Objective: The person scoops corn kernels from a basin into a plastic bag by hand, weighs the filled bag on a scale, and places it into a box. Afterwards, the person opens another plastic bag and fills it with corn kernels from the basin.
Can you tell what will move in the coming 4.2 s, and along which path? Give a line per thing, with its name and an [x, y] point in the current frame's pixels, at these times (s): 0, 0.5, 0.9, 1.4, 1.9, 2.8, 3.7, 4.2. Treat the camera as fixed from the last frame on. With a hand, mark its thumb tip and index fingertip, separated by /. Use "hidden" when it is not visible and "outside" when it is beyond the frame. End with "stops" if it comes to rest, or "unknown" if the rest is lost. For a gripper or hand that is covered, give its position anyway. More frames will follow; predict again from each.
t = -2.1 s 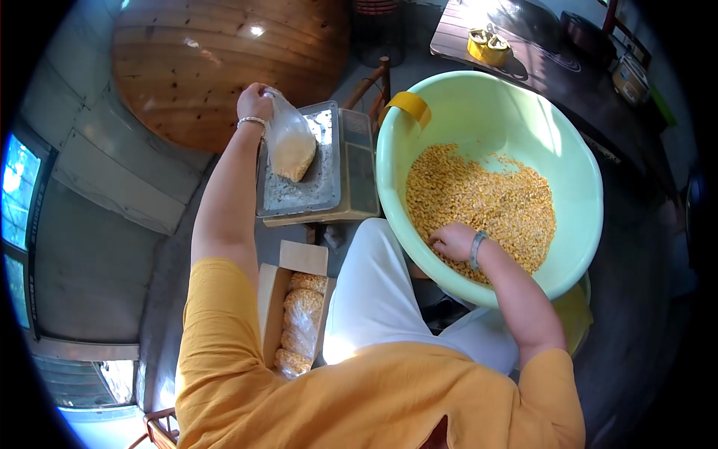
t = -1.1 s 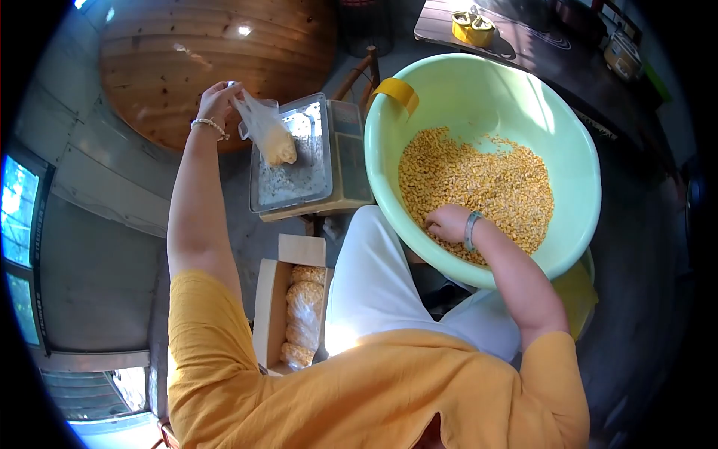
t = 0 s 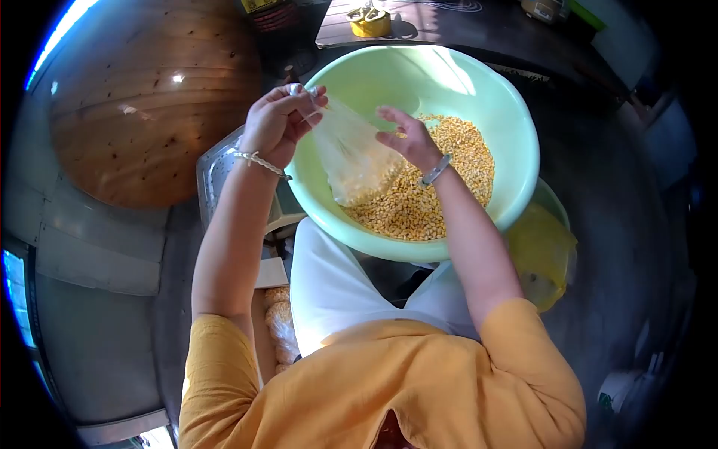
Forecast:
clear plastic bag filled with corn: [355, 157] [361, 172] [359, 177] [366, 181] [364, 183] [374, 187] stops
left hand: [308, 93]/[302, 88] [326, 133]/[322, 132] [340, 127]/[335, 125] [333, 129]/[328, 128] [331, 143]/[335, 139] [371, 155]/[352, 128] [366, 162]/[369, 159] [359, 156]/[369, 152]
right hand: [376, 136]/[378, 115] [381, 154]/[385, 165] [361, 164]/[358, 132] [368, 147]/[367, 164] [372, 150]/[363, 152] [375, 130]/[369, 153] [379, 140]/[376, 153] [371, 154]/[366, 151]

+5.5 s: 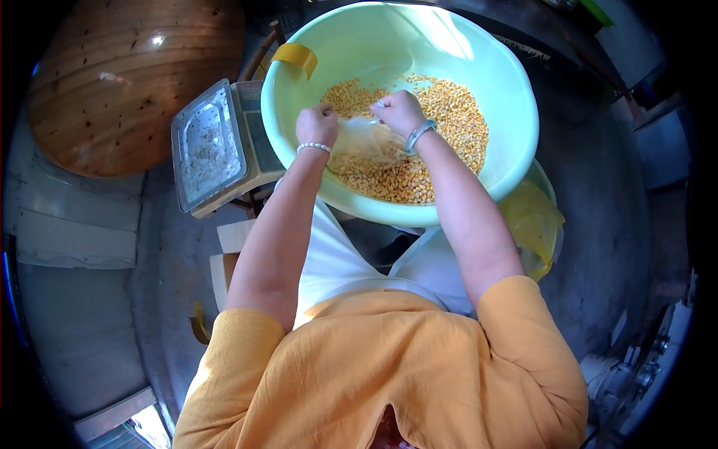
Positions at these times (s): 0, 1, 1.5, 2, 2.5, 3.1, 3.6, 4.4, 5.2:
clear plastic bag filled with corn: [366, 144] [364, 155] [373, 155] [342, 142] [200, 197] [240, 313] [258, 315] [262, 317] [268, 318]
left hand: [331, 112]/[333, 111] [357, 127]/[354, 123] [371, 140]/[369, 135] [346, 101]/[347, 109] [175, 148]/[188, 143] [219, 305]/[224, 302] [235, 322]/[235, 317] [243, 323]/[245, 318] [255, 312]/[256, 311]
right hand: [371, 111]/[377, 118] [351, 119]/[355, 125] [367, 99]/[369, 104] [388, 87]/[385, 92] [380, 95]/[377, 100] [364, 120]/[363, 124] [365, 142]/[366, 144] [364, 149]/[366, 150] [361, 152]/[362, 154]

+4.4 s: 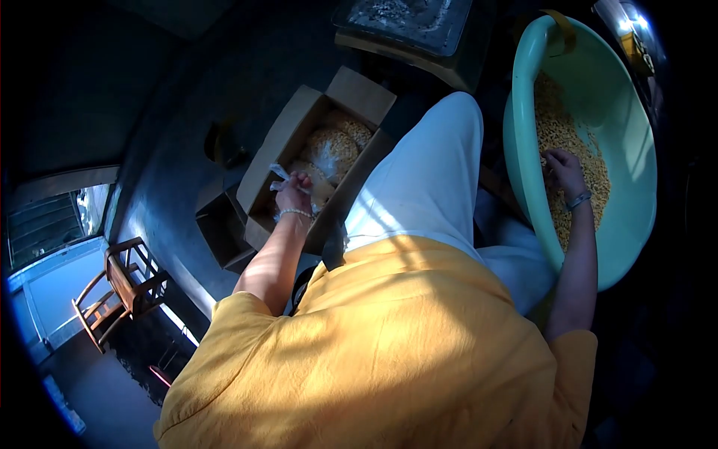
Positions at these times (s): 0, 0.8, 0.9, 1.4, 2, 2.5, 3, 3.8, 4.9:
yellow plastic bag: [597, 332] [597, 332] [597, 332] [597, 332] [597, 332] [597, 332] [597, 332] [597, 332] [562, 324]
left hand: [289, 177]/[294, 173] [307, 174]/[308, 173] [314, 173]/[313, 171] [335, 172]/[328, 168] [324, 192]/[329, 166] [324, 189]/[326, 180] [334, 179]/[327, 177] [571, 176]/[578, 177] [562, 186]/[557, 172]
right hand: [547, 154]/[544, 153] [547, 154]/[542, 154] [547, 155]/[542, 155] [546, 157]/[541, 158] [545, 156]/[541, 157] [544, 159]/[540, 162] [545, 162]/[541, 164] [525, 178]/[520, 165] [554, 346]/[554, 343]

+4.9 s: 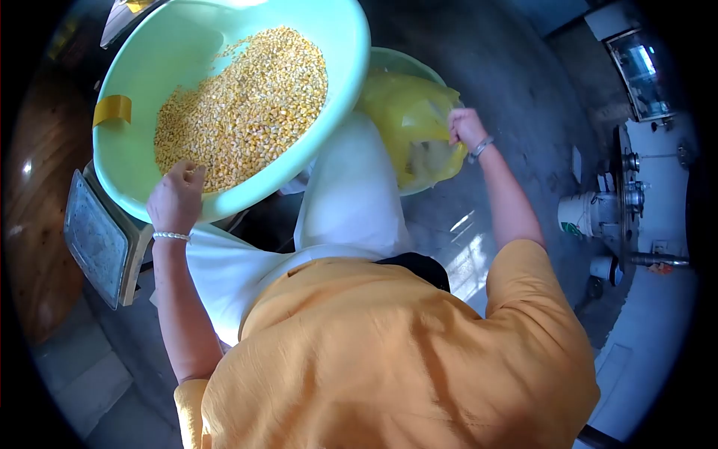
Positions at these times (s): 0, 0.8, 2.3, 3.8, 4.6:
thin clear plastic bag: hidden hidden [162, 93] [179, 92] [189, 114]
yellow plastic bag: [413, 126] [413, 103] stops
left hand: [199, 170]/[192, 169] [196, 169]/[190, 172] [162, 108]/[171, 108] [135, 88]/[124, 101] [180, 121]/[175, 122]
right hand: [455, 125]/[449, 127] [407, 185]/[408, 186] [167, 112]/[162, 108] [195, 66]/[194, 71] [158, 101]/[159, 101]

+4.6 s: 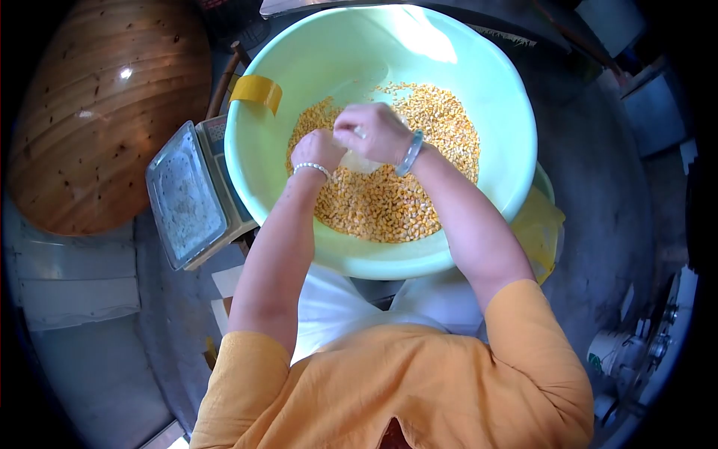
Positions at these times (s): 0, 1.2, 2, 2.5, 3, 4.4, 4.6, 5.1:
thin clear plastic bag: [357, 155] [362, 160] [352, 165] [349, 170] [352, 167] stops
left hand: [338, 149]/[329, 145] [346, 147]/[348, 148] [322, 158]/[319, 159] [325, 152]/[318, 149] [351, 197]/[349, 181] [317, 156]/[310, 159] [325, 153]/[311, 154] [320, 167]/[312, 151]
right hand: [341, 134]/[339, 132] [376, 153]/[370, 155] [376, 164]/[357, 159] [378, 178]/[369, 185] [381, 166]/[371, 164] [406, 135]/[405, 126] [397, 146]/[401, 138] [392, 133]/[403, 142]

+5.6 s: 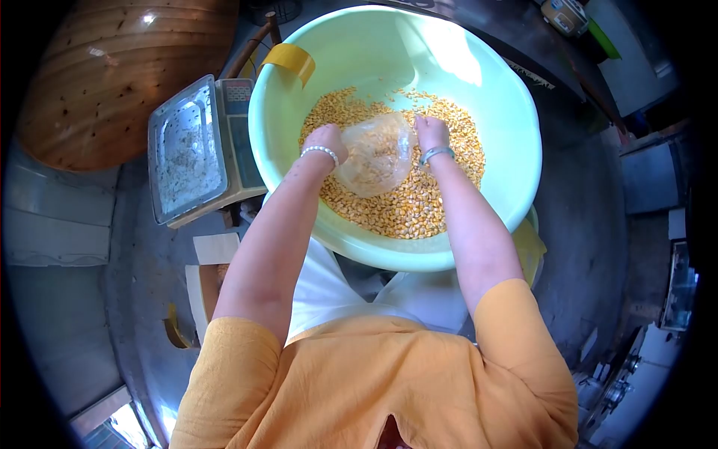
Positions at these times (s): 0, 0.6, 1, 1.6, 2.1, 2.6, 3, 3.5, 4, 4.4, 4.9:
left hand: [338, 147]/[336, 140] [339, 151]/[337, 145] [334, 147]/[332, 139] [341, 159]/[331, 142] [340, 157]/[333, 139] [347, 161]/[334, 142] [340, 159]/[334, 146] stops
right hand: [415, 119]/[418, 128] [359, 128]/[358, 142] [373, 147]/[373, 141] [362, 156]/[351, 158] [407, 140]/[410, 137] [401, 143]/[408, 145] [406, 141]/[413, 145] [415, 94]/[410, 101] [365, 133]/[371, 143] [386, 131]/[374, 123] [419, 93]/[414, 85]

